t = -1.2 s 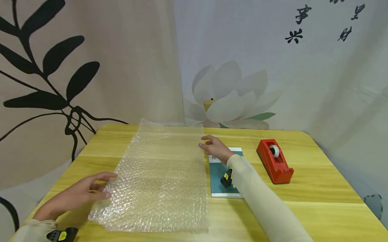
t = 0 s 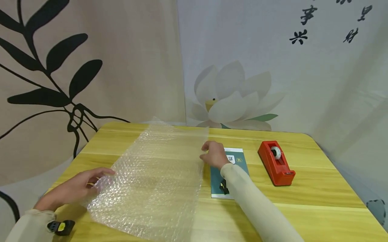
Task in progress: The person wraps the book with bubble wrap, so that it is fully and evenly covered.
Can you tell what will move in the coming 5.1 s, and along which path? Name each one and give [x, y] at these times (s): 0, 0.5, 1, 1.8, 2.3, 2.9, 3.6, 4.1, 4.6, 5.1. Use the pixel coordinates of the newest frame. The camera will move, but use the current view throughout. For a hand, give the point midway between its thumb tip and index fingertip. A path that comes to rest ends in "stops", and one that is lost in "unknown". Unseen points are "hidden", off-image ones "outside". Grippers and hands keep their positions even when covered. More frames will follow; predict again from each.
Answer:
left hand: [107, 182] [107, 173] [108, 166] [139, 160] [171, 159] [204, 176] [219, 189] [225, 186] [223, 177] [225, 175]
right hand: [197, 153] [201, 163] [201, 169] [210, 162] [216, 163] [230, 169] [240, 175] [241, 178] [244, 178] [245, 179]

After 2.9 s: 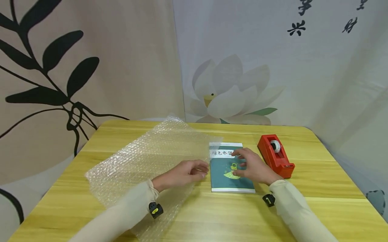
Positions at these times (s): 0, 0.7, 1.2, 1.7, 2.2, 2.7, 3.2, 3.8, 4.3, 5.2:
teal paperback book: [230, 167] [230, 167] [230, 166] [235, 167] [236, 166] [238, 162] [238, 158] [222, 158] [207, 158] [189, 158]
left hand: [203, 171] [218, 184] [223, 181] [221, 172] [224, 170] [225, 166] [222, 163] [204, 163] [189, 164] [171, 164]
right hand: [229, 164] [239, 170] [241, 172] [243, 173] [244, 174] [246, 169] [247, 164] [231, 162] [216, 162] [201, 165]

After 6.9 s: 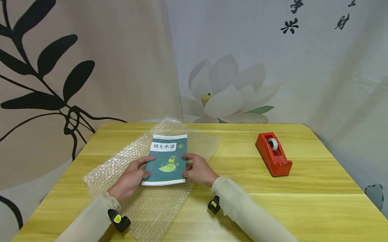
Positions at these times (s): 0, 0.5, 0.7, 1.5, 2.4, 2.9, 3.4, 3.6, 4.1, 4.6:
left hand: [150, 166] [148, 163] [147, 162] [147, 161] [146, 164] [143, 174] [132, 207] [133, 210] stops
right hand: [178, 166] [175, 165] [176, 164] [175, 164] [175, 168] [174, 169] [174, 174] [172, 177] [173, 196] [169, 194]

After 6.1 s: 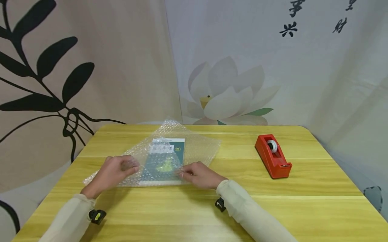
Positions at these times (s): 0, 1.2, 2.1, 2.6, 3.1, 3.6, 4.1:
left hand: [137, 166] [141, 162] [141, 161] [149, 143] [148, 131] [158, 132] [163, 127]
right hand: [174, 174] [167, 183] stops

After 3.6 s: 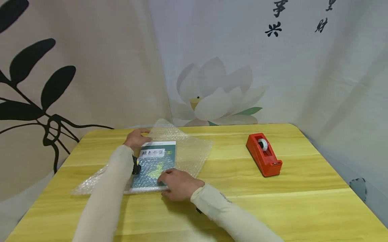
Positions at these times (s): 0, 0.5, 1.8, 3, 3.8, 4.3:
left hand: [148, 136] [153, 131] [151, 159] [147, 165] [94, 178] unknown
right hand: [157, 188] [157, 189] [157, 189] [155, 172] [154, 169] [155, 169]

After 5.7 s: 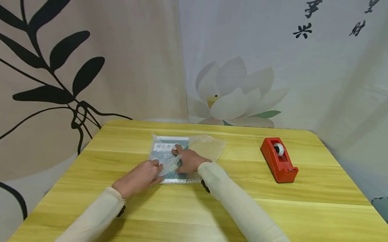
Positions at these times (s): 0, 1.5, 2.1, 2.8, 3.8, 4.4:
left hand: [159, 173] [163, 170] [166, 164] unknown
right hand: [171, 158] [166, 163] [166, 163] [210, 146] [218, 141] [200, 145]

